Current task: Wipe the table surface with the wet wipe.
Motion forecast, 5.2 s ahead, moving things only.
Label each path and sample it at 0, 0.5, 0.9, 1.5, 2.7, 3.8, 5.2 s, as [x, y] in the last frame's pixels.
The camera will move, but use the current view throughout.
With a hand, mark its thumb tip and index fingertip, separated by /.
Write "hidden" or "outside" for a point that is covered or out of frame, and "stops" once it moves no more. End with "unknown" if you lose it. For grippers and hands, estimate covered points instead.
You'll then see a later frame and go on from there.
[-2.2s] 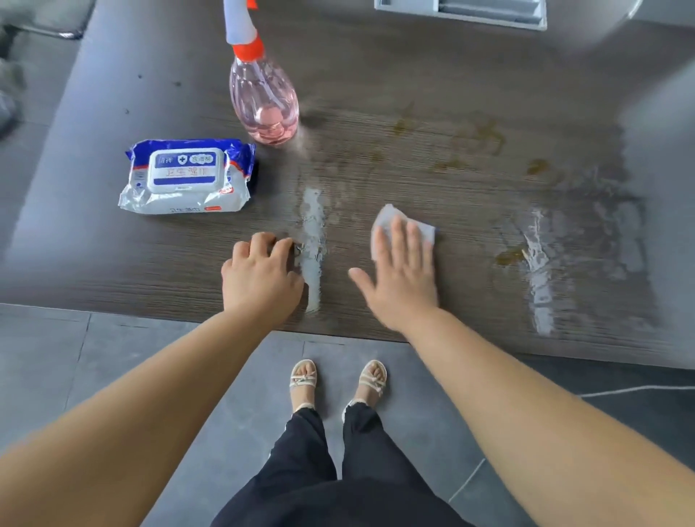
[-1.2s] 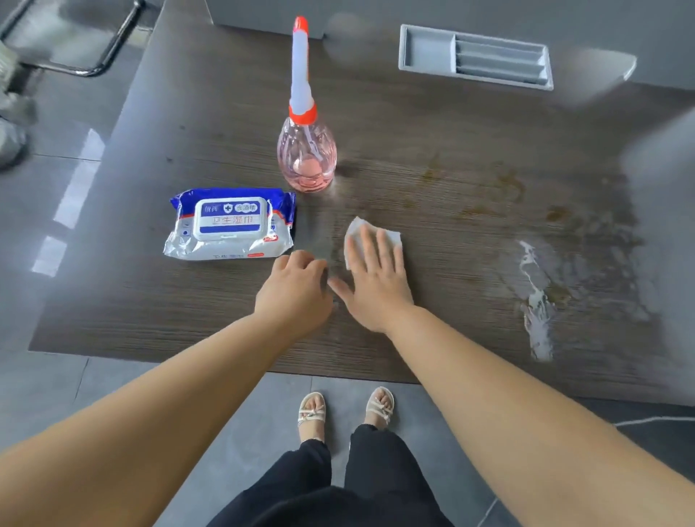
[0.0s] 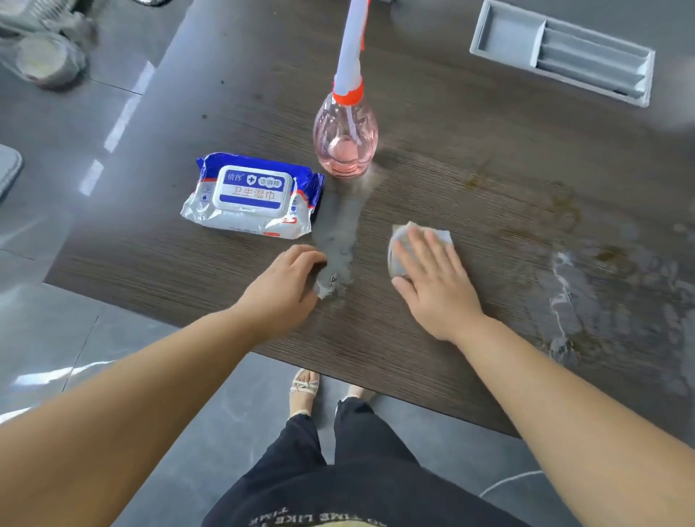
white wet wipe: [418, 249] [410, 272] [418, 330] [462, 326] [556, 388] [613, 375] [600, 336]
left hand: [310, 285]/[323, 253] [302, 306]/[309, 283] [315, 321]/[328, 297] [392, 353]/[410, 327] [427, 354]/[425, 323] [490, 364]/[467, 321] [500, 386]/[475, 313]
right hand: [390, 274]/[396, 233] [380, 297]/[390, 251] [383, 360]/[394, 316] [409, 345]/[443, 305] [516, 411]/[524, 369] [550, 380]/[589, 350] [541, 343]/[579, 311]

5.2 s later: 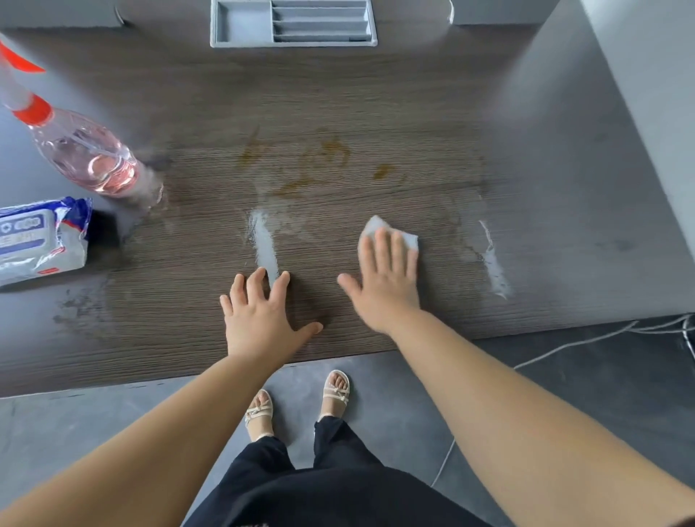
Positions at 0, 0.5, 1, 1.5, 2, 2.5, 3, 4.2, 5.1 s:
white wet wipe: [388, 241] [401, 282] [412, 268] [391, 232] [417, 217] [435, 193] [422, 182] [366, 162] [362, 122]
left hand: [323, 319]/[283, 267] [365, 281]/[352, 241] [362, 292]/[356, 246] [360, 273]/[354, 241] [336, 250]/[330, 218] [344, 267]/[332, 220] [345, 268]/[331, 223] [335, 227]/[280, 194] [333, 232]/[280, 193]
right hand: [344, 267]/[369, 229] [370, 313]/[379, 277] [384, 306]/[387, 269] [366, 268]/[370, 228] [397, 237]/[402, 205] [409, 217]/[418, 185] [403, 204]/[402, 178] [349, 197]/[344, 168] [348, 151]/[345, 124]

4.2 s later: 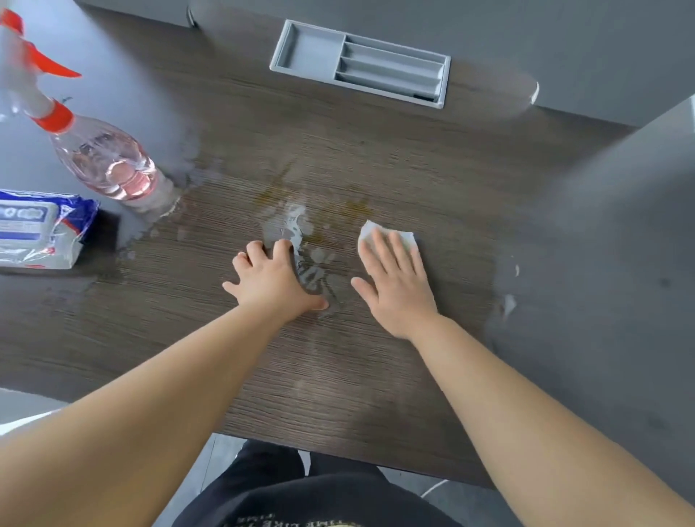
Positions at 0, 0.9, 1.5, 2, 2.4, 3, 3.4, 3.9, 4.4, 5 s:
white wet wipe: [387, 242] [397, 194] [449, 202] [414, 171] [373, 132] [291, 155] [270, 161] [241, 186] [236, 171] [255, 132]
left hand: [332, 301]/[288, 246] [329, 304]/[289, 244] [324, 276]/[274, 213] [280, 264]/[227, 207] [282, 265]/[232, 214] [280, 263]/[229, 213] [275, 256]/[227, 209] [221, 272]/[163, 220] [222, 271]/[169, 227] [224, 273]/[171, 230]
right hand: [354, 277]/[363, 237] [373, 220]/[380, 189] [416, 215]/[432, 189] [379, 185]/[394, 163] [335, 148]/[353, 126] [276, 181]/[274, 156] [257, 190]/[248, 160] [234, 217]/[220, 185] [226, 200]/[217, 170] [238, 156]/[238, 128]

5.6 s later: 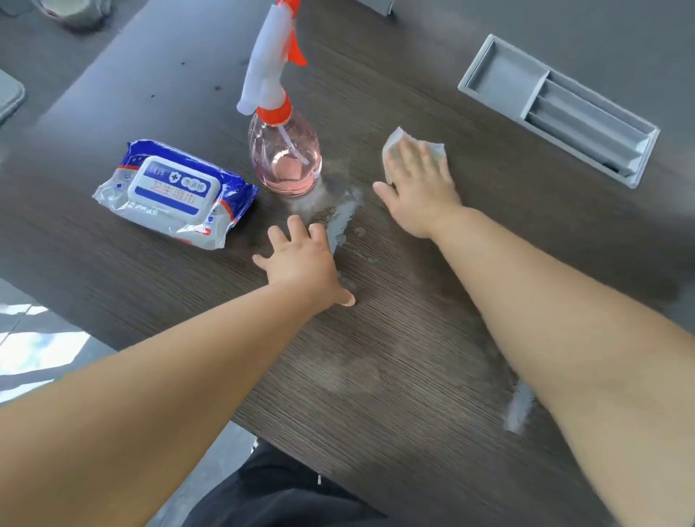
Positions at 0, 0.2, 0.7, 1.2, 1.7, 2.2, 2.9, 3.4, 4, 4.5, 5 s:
white wet wipe: [413, 154] [350, 208] [354, 285] [446, 306] [499, 314] [520, 303] [496, 322] [482, 382] [568, 447] [527, 490] [486, 502]
left hand: [356, 299]/[312, 234] [357, 299]/[313, 233] [319, 265]/[315, 230] [353, 313]/[344, 273] [384, 326]/[377, 290] [398, 351]/[388, 296] [407, 342]/[389, 296] [434, 379]/[443, 324] [467, 416]/[479, 360] [453, 455]/[462, 412] [403, 454]/[419, 412]
right hand: [378, 181]/[389, 146] [336, 246]/[325, 207] [338, 333]/[328, 286] [419, 336]/[429, 288] [463, 334]/[481, 294] [492, 322]/[502, 284] [444, 338]/[473, 301] [453, 411]/[464, 364] [512, 452]/[550, 420] [466, 500]/[499, 464] [435, 516]/[465, 472]

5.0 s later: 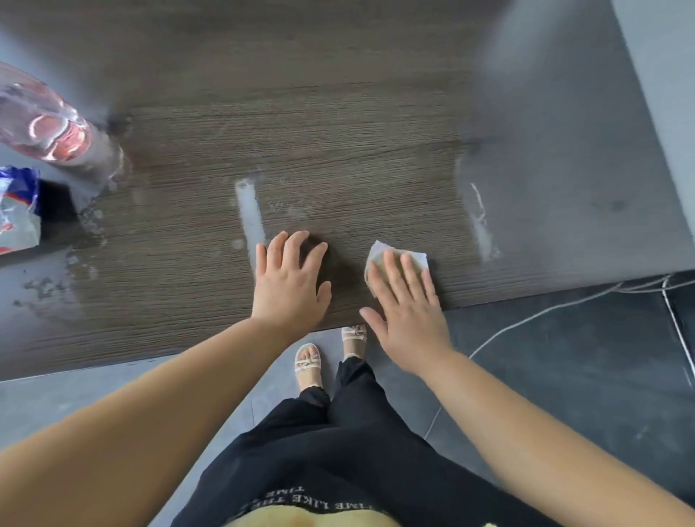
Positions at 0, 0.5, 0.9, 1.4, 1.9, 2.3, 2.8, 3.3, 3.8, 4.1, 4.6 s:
white wet wipe: [395, 267] [369, 285] [325, 287] [300, 252] [272, 269] [285, 305] [307, 278] [326, 265] [383, 253] [369, 280] [422, 250]
left hand: [322, 285]/[314, 249] [266, 298]/[258, 265] [211, 313]/[198, 283] [198, 310]/[197, 285] [195, 311]/[195, 284] [210, 310]/[196, 282] [226, 302]/[208, 271] [277, 291]/[267, 254] [292, 267]/[282, 230] [317, 274]/[305, 236] [321, 274]/[309, 238]
right hand: [364, 301]/[376, 264] [336, 322]/[351, 274] [301, 324]/[311, 281] [269, 290]/[284, 241] [258, 328]/[263, 267] [295, 335]/[273, 327] [312, 264]/[305, 250] [303, 319]/[316, 267] [349, 300]/[369, 253] [338, 326]/[355, 284] [382, 284]/[404, 242]

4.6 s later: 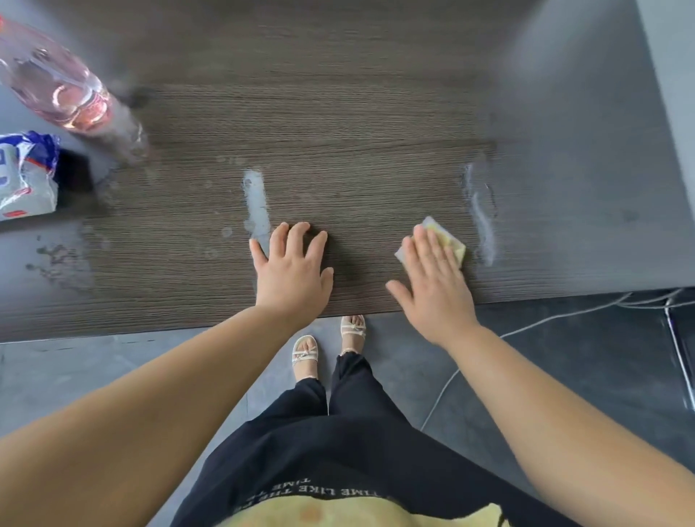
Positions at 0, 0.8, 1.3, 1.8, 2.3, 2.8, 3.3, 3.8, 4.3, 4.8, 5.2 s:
white wet wipe: [431, 246] [466, 223] [410, 189] [434, 149] [433, 104] [425, 95] [389, 72] [394, 22] [371, 17] [289, 40] [267, 37]
left hand: [329, 262]/[319, 226] [329, 210]/[316, 183] [337, 187]/[318, 163] [326, 152]/[300, 121] [322, 157]/[300, 122] [344, 146]/[294, 79] [342, 144]/[292, 77] [342, 145]/[292, 78] [342, 146]/[292, 78] [273, 123]/[223, 82] [250, 147]/[194, 99]
right hand: [389, 276]/[413, 237] [420, 227]/[444, 197] [372, 211]/[379, 175] [397, 167]/[406, 134] [387, 117]/[408, 87] [384, 119]/[403, 81] [360, 106]/[366, 68] [363, 42]/[369, 13] [331, 33]/[344, 8] [271, 74]/[264, 41] [251, 74]/[243, 39]

